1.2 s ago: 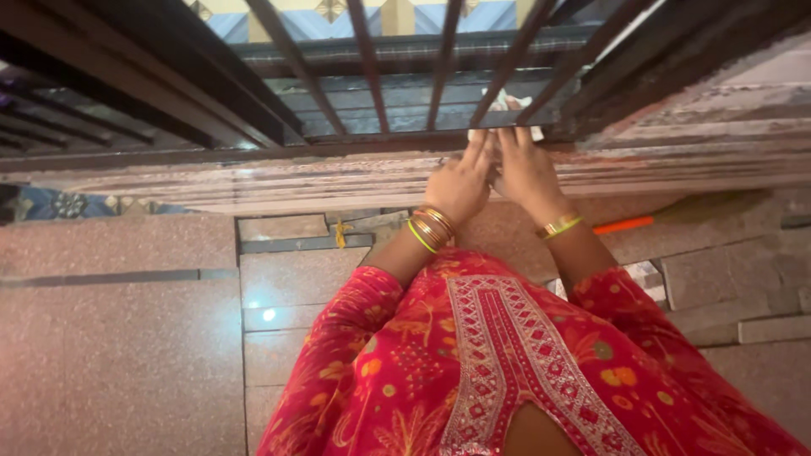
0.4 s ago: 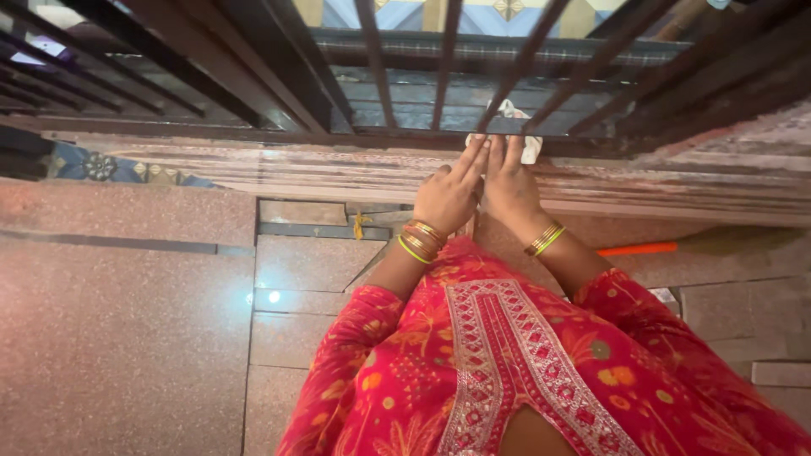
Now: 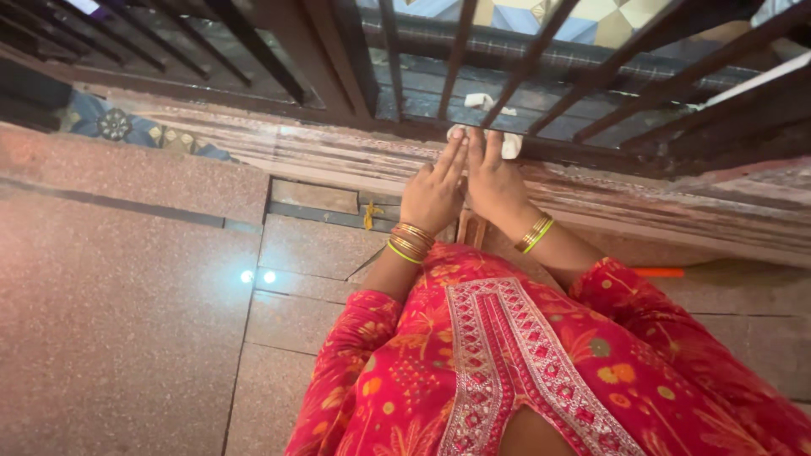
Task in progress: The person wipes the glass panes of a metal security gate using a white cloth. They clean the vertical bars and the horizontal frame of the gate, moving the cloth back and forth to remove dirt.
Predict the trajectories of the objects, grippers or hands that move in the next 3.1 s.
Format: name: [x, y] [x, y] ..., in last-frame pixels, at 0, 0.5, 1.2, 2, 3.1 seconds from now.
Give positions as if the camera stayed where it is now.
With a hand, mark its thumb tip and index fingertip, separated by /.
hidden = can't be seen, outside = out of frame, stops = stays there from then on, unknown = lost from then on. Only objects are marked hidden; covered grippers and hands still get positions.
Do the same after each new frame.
white cloth: [485, 128] [433, 108] [421, 102] [440, 104] [513, 100]
left hand: [459, 182]/[463, 139] [433, 172]/[417, 124] [415, 156]/[405, 110] [436, 145]/[430, 102] [487, 140]/[495, 107]
right hand: [472, 171]/[475, 127] [438, 168]/[425, 116] [419, 145]/[411, 103] [432, 144]/[432, 106] [497, 138]/[508, 100]

